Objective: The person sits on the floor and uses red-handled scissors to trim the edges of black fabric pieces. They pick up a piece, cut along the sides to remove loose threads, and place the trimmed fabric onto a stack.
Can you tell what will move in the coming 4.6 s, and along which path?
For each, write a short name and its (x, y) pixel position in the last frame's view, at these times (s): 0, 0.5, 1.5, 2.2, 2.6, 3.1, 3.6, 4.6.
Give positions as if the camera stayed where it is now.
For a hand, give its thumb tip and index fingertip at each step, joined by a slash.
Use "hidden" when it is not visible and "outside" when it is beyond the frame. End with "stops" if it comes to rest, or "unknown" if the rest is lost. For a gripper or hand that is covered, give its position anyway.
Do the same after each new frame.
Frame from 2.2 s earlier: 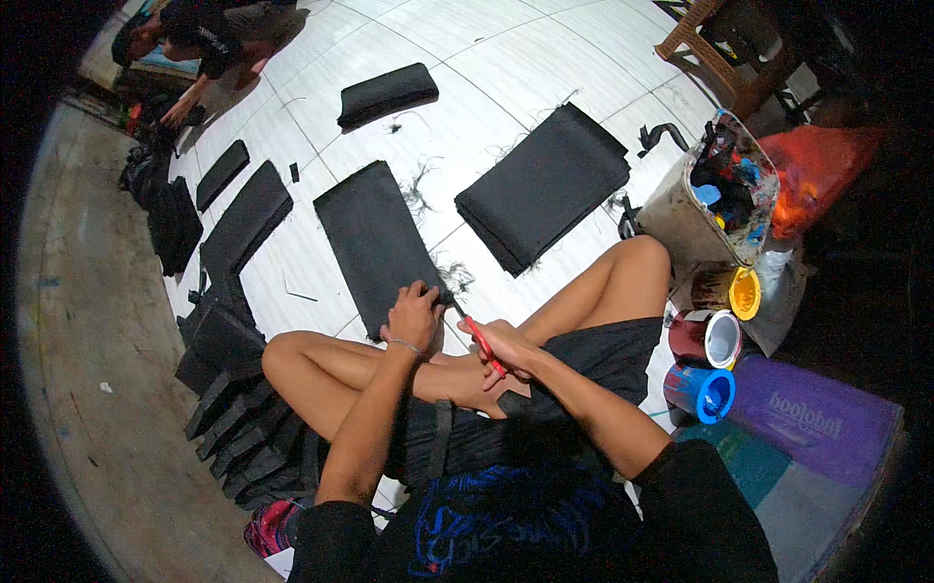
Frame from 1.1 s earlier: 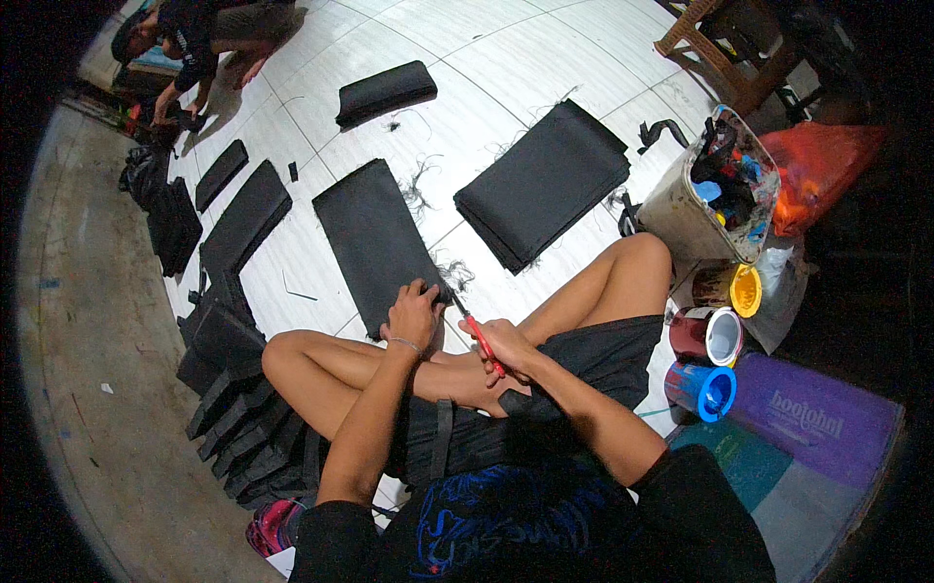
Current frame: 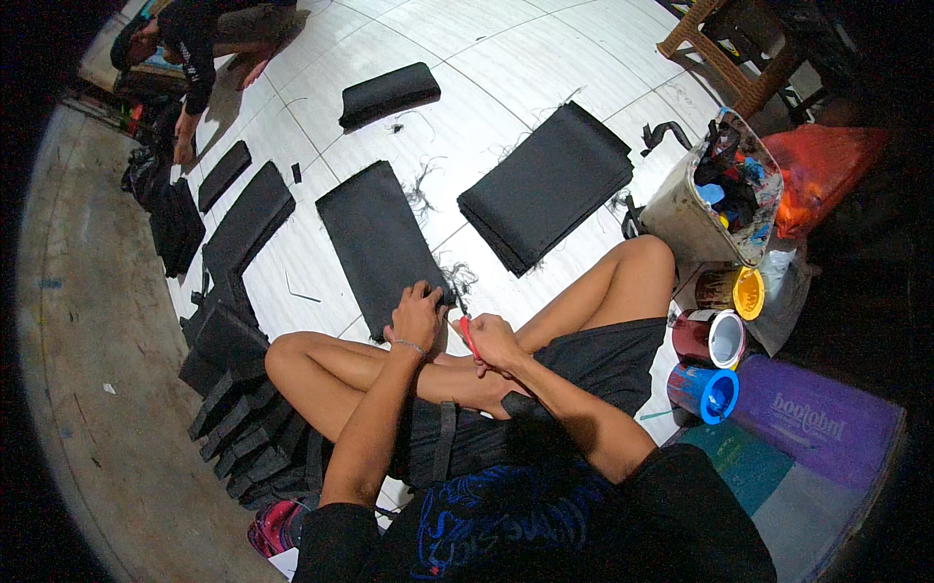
red-handled scissors: (464, 321) (462, 316) (463, 312) (472, 284) (445, 284) (435, 267) stops
left hand: (442, 309)/(439, 290) (441, 309)/(439, 291) (441, 311)/(440, 290) (450, 313)/(438, 292) (412, 251)/(398, 227) (419, 261)/(403, 235) unknown
right hand: (458, 317)/(474, 341) (453, 313)/(475, 340) (450, 307)/(471, 333) (458, 285)/(468, 297) (433, 282)/(451, 303) (426, 260)/(438, 286) stops

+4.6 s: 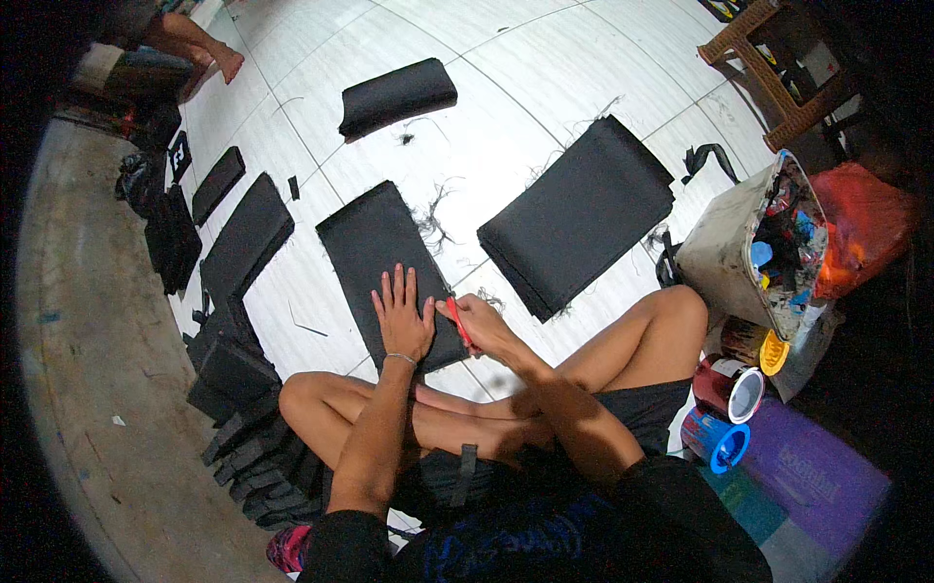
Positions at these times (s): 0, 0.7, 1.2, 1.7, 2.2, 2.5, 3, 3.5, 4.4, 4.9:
red-handled scissors: (452, 305) (444, 291) (449, 288) (438, 276) (434, 272) (444, 274) (438, 273) (441, 269) (439, 271) (448, 261)
right hand: (439, 300)/(456, 320) (432, 287)/(446, 307) (438, 285)/(449, 306) (425, 269)/(439, 293) (425, 272)/(437, 286) (433, 272)/(440, 294) (428, 268)/(441, 292) (429, 268)/(438, 284) (426, 268)/(436, 285) (432, 262)/(441, 276)

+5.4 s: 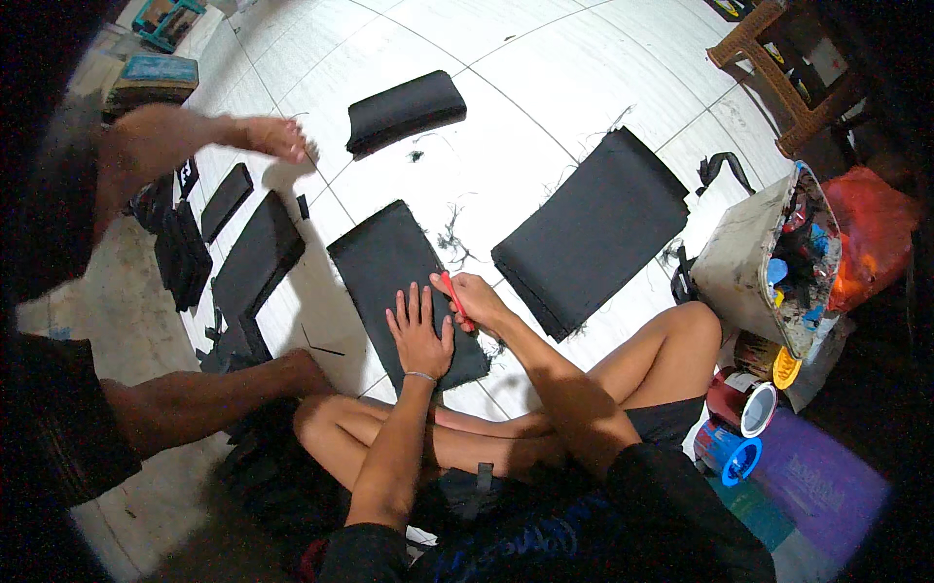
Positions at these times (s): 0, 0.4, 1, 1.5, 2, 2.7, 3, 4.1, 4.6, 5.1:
red-handled scissors: (447, 280) (443, 274) (447, 275) (439, 267) (488, 231) (526, 195) (525, 238) (661, 368) (645, 402) (656, 379)
clump of loose black threads: (493, 347) (493, 347) (493, 347) (493, 347) (493, 347) (493, 347) (493, 347) (493, 347) (493, 347) (500, 321)
right hand: (435, 275)/(447, 301) (431, 268)/(445, 294) (435, 271)/(445, 293) (425, 263)/(435, 281) (477, 227)/(472, 238) (522, 185)/(519, 207) (524, 233)/(517, 249) (682, 387)/(647, 380) (687, 398)/(624, 415) (690, 382)/(638, 389)

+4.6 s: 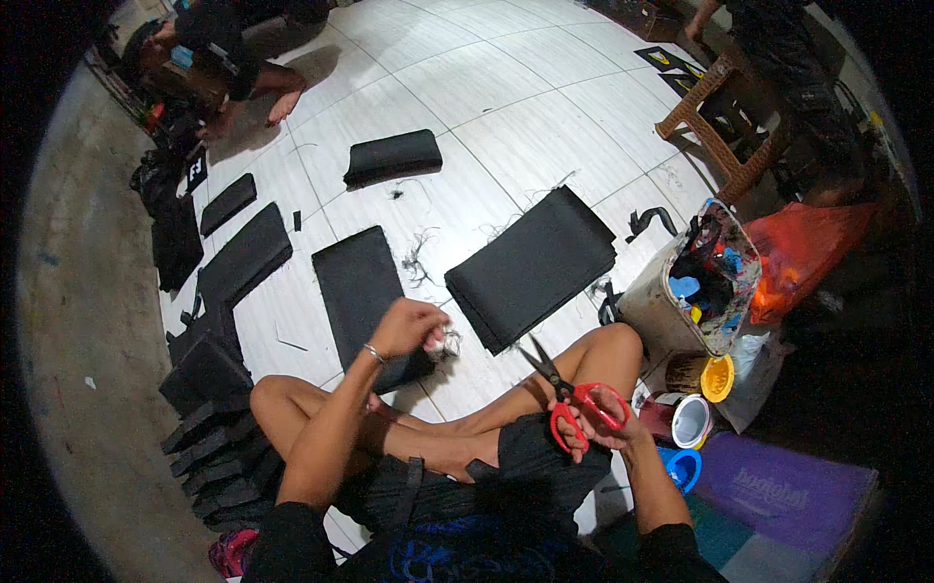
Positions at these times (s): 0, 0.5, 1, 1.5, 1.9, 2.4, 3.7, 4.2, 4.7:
red-handled scissors: (569, 396) (581, 384) (598, 362) (594, 353) (605, 345) (584, 338) (547, 281) stops
clump of loose black threads: (448, 344) (449, 339) (415, 258) (429, 308) (591, 288) hidden hidden hidden hidden
left hand: (443, 316)/(446, 329) (452, 356)/(461, 333) (414, 250)/(417, 245) (424, 320)/(427, 303) (571, 291)/(580, 276) (378, 303)/(368, 310) (367, 325)/(354, 341) (358, 320)/(366, 331) (375, 332)/(370, 326)
right hand: (605, 385)/(550, 407) (611, 381)/(566, 393) (631, 354)/(582, 370) (624, 359)/(581, 369) (633, 355)/(588, 363) (579, 341)/(572, 346) (418, 344)/(433, 329) stops

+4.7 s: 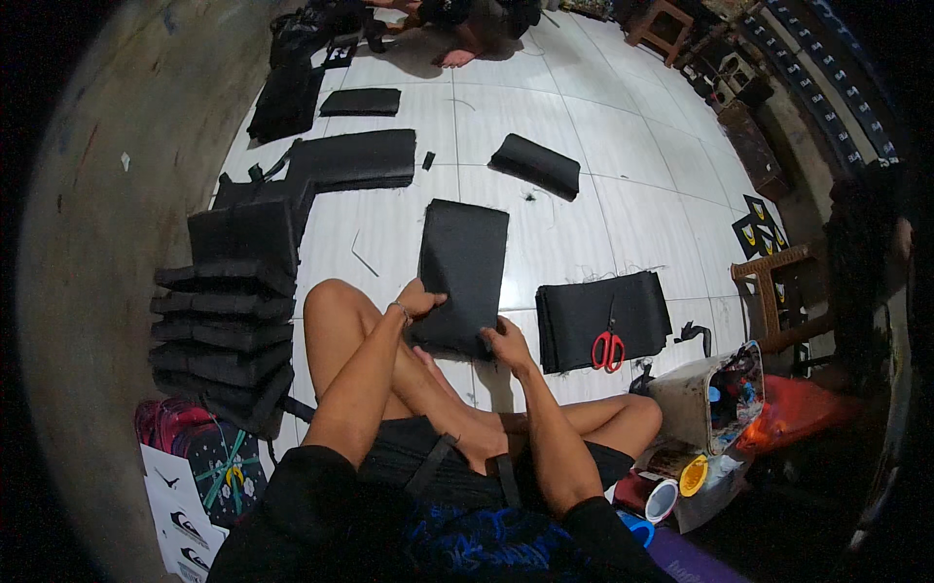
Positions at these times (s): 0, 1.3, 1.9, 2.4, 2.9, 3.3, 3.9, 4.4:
narrow stack of black fabric pieces: (460, 278) (419, 281) stops
left hand: (441, 297)/(434, 290) (376, 278)/(373, 252) (409, 279)/(405, 240) (449, 320)/(450, 254) (465, 343)/(465, 271) (467, 342)/(467, 271) unknown
right hand: (480, 331)/(486, 321) (466, 315)/(489, 301) (469, 308)/(478, 310) (478, 306)/(497, 297) (504, 287)/(501, 299) (489, 300)/(495, 295) (496, 308)/(497, 308) (592, 343)/(593, 342)

